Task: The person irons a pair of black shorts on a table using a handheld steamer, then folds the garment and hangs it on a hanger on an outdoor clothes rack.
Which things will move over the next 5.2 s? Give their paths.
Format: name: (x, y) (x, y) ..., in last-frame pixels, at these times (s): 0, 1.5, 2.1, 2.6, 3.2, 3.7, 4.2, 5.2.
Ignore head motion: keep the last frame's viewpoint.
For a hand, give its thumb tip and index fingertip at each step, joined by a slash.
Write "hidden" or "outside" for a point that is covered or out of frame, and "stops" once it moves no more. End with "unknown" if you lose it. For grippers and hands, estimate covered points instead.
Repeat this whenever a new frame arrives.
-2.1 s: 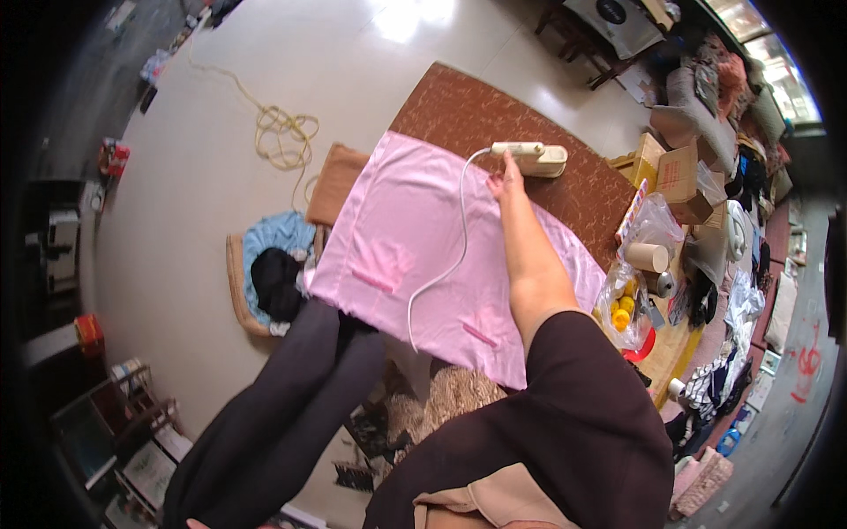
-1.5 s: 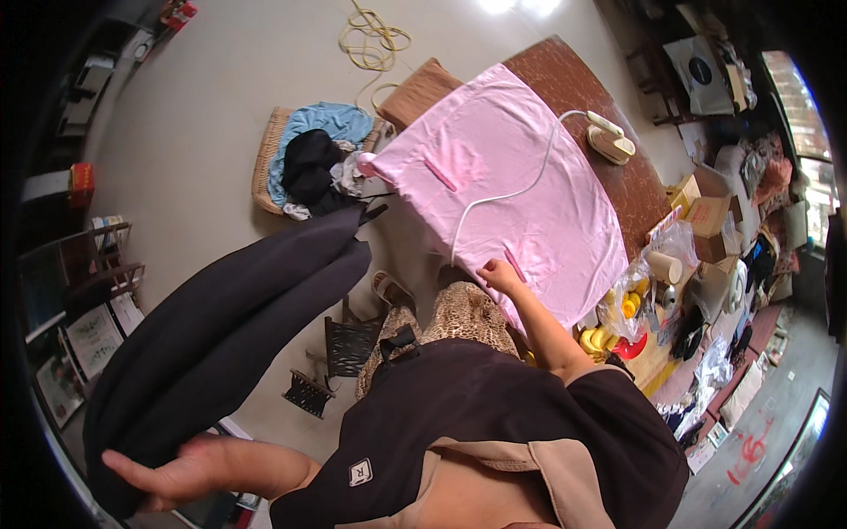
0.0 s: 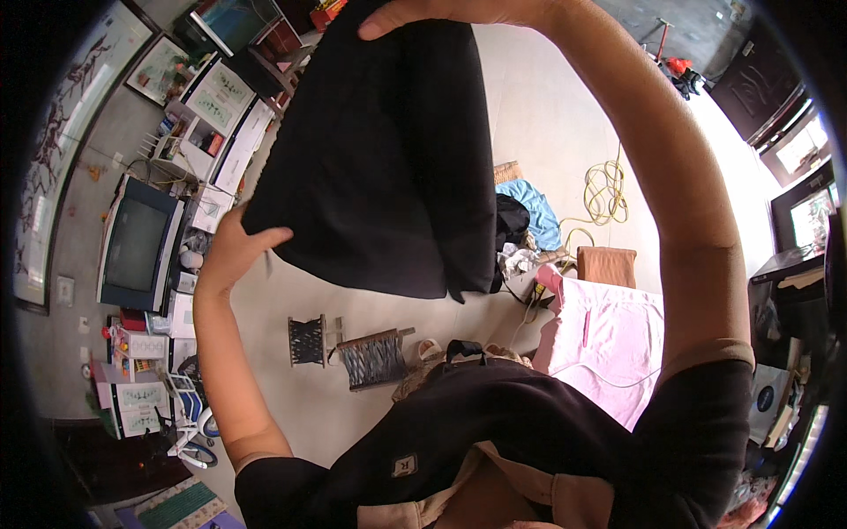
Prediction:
black shorts with striped drawstring: (384, 165) (257, 181) (272, 165) (261, 169) (233, 250) (229, 231) (236, 173) (226, 193)
left hand: (282, 233)/(272, 201) (165, 192)/(161, 190) (180, 194)/(178, 188) (206, 159)/(184, 115) (182, 196)/(179, 184) (128, 233)/(122, 221) (125, 230)/(120, 218) (135, 202)/(131, 222)
right hand: (375, 31)/(368, 2) (299, 58)/(294, 42) (300, 50)/(298, 35) (199, 123)/(184, 112) (307, 243)/(292, 179) (274, 96)/(272, 92) (241, 25)/(251, 32) (235, 10)/(232, 18)

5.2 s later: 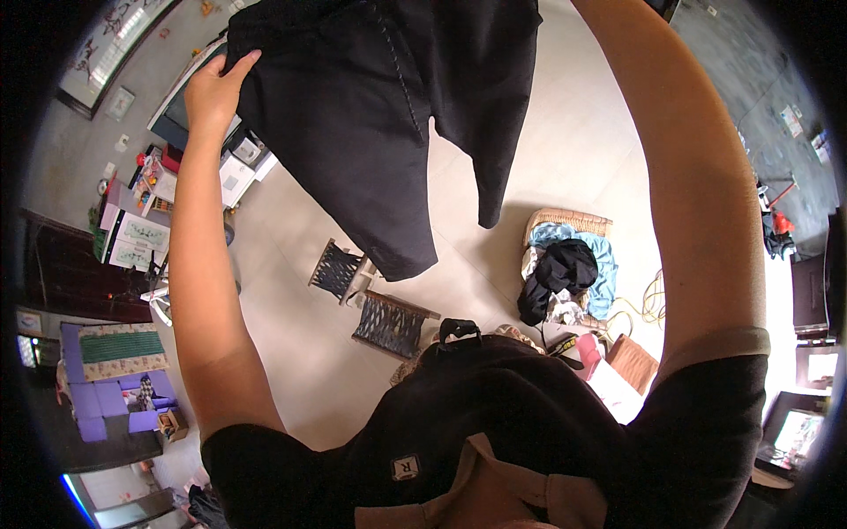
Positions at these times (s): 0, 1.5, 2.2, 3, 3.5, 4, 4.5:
black shorts with striped drawstring: (377, 106) (492, 96) (436, 45) outside outside outside outside
left hand: (256, 53)/(237, 73) (380, 39)/(370, 43) (367, 52)/(364, 52) outside outside outside outside
right hand: outside (564, 12)/(550, 5) (525, 17)/(515, 7) outside outside outside outside

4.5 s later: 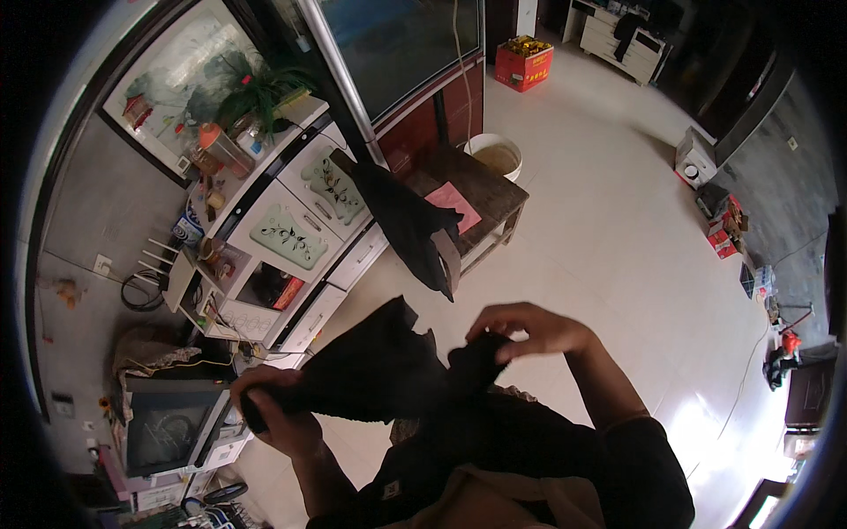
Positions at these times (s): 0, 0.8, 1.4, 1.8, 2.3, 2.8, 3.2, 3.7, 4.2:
black shorts with striped drawstring: (377, 370) (308, 206) (474, 308) (599, 450) (690, 400) (753, 393) (787, 394) hidden hidden
black shorts with small white logo: (410, 227) (403, 214) (553, 354) (578, 515) (619, 467) hidden hidden hidden hidden
left hand: (249, 388)/(263, 376) (247, 221)/(263, 233) (441, 321)/(475, 307) (601, 410)/(613, 400) (736, 328)/(739, 311) (794, 337)/(794, 329) (819, 353)/(819, 343) unknown
right hand: (498, 341)/(473, 329) (445, 194)/(444, 194) (464, 445)/(462, 436) outside/(564, 528) (620, 483)/(641, 472) (709, 460)/(719, 456) (755, 442)/(766, 433) (782, 438)/(789, 431) unknown

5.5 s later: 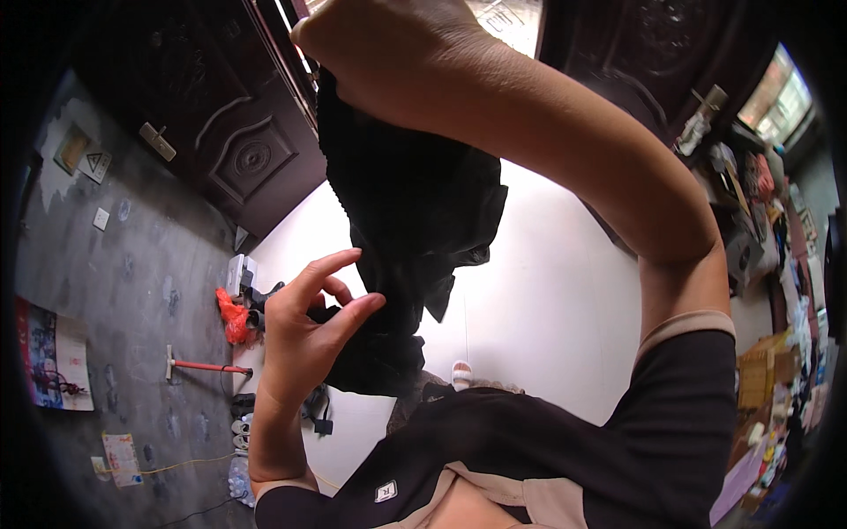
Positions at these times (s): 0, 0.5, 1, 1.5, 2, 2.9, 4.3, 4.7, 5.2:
black shorts with striped drawstring: (377, 364) (352, 107) (363, 61) (348, 26) (359, 4) outside hidden outside (302, 5)
black shorts with small white logo: (410, 192) (361, 41) (368, 19) (357, 11) outside outside outside outside (307, 3)
left hand: (374, 305)/(357, 258) (360, 79)/(343, 82) (349, 49)/(348, 50) (314, 12)/(317, 11) outside outside outside outside (301, 5)/(298, 6)
right hand: (351, 51)/(354, 51) (344, 2)/outside outside outside outside outside outside outside (305, 3)/(302, 3)

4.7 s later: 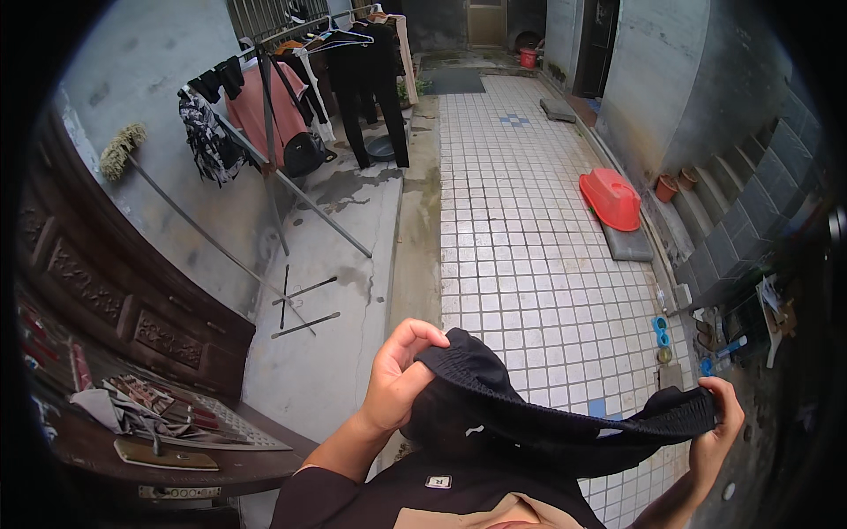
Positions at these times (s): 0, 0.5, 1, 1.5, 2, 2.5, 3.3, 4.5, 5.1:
black shorts with striped drawstring: (457, 364) (477, 187) (446, 100) (413, 74) (384, 70) (396, 68) (418, 77) (414, 62) (412, 51)
black shorts with small white logo: (569, 430) (547, 197) (485, 118) (434, 75) (399, 70) (408, 69) (405, 76) (403, 62) (399, 60)
pale pink wire hanger: (339, 38) (339, 38) (339, 38) (339, 38) (339, 37) (331, 39) (349, 36) (372, 54) (362, 48)
left hand: (442, 361)/(443, 341) (455, 184)/(452, 170) (428, 100)/(424, 92) (399, 72)/(392, 70) (373, 66)/(366, 67) (387, 64)/(379, 64) (377, 69)/(374, 69) (380, 51)/(377, 52) (381, 37)/(381, 37)
right hand: (700, 406)/(708, 387) (605, 180)/(592, 165) (528, 121)/(514, 116) (431, 67)/(430, 71) (363, 39)/(365, 35) (356, 37)/(356, 36) (386, 27)/(382, 24) (397, 43)/(395, 37) (401, 72)/(393, 78)

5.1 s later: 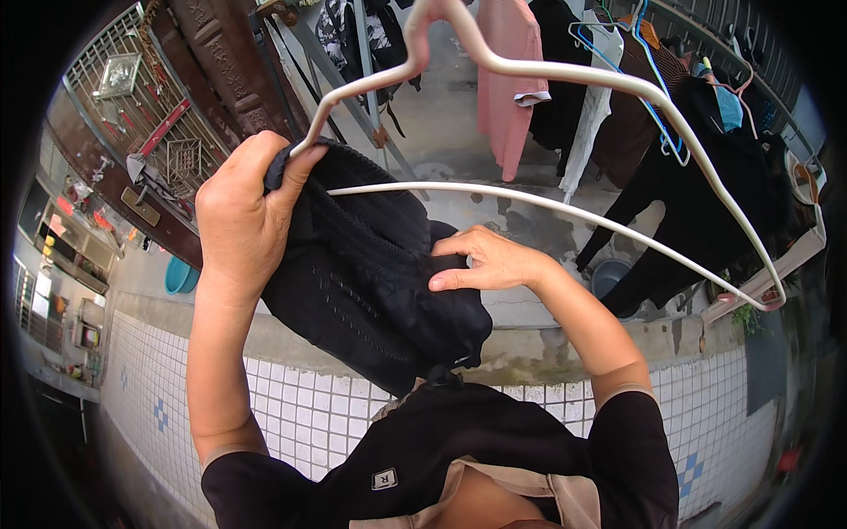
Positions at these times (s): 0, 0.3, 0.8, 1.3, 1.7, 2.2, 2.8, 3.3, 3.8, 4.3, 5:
black shorts with striped drawstring: (337, 317) (311, 314) (317, 306) (323, 302) (328, 314) (333, 361) (241, 347) (239, 341) (263, 362) (275, 355) (241, 276)
black shorts with small white logo: (404, 271) (427, 271) (462, 247) (443, 241) (469, 217) (472, 139) (490, 111) (496, 110) (472, 150) (464, 142) (446, 126)
pale pink wire hanger: (490, 112) (367, 130) (417, 144) (379, 111) (411, 68) (392, 13) outside outside (388, 4) (392, 19) (294, 65)
left hand: (318, 153)/(282, 161) (271, 182)/(243, 197) (314, 184)/(285, 193) (304, 150)/(278, 160) (272, 222)/(266, 215) (300, 332)/(298, 329) (180, 348)/(213, 346) (190, 346)/(219, 344) (216, 352)/(236, 353) (235, 344)/(254, 345) (178, 308)/(205, 302)
right hand: (437, 291)/(447, 269) (534, 253)/(553, 238) (612, 223)/(611, 212) (525, 153)/(523, 131) (542, 104)/(540, 94) (507, 1)/outside outside outside (490, 5)/outside (486, 36)/(494, 26) (410, 198)/(414, 182)

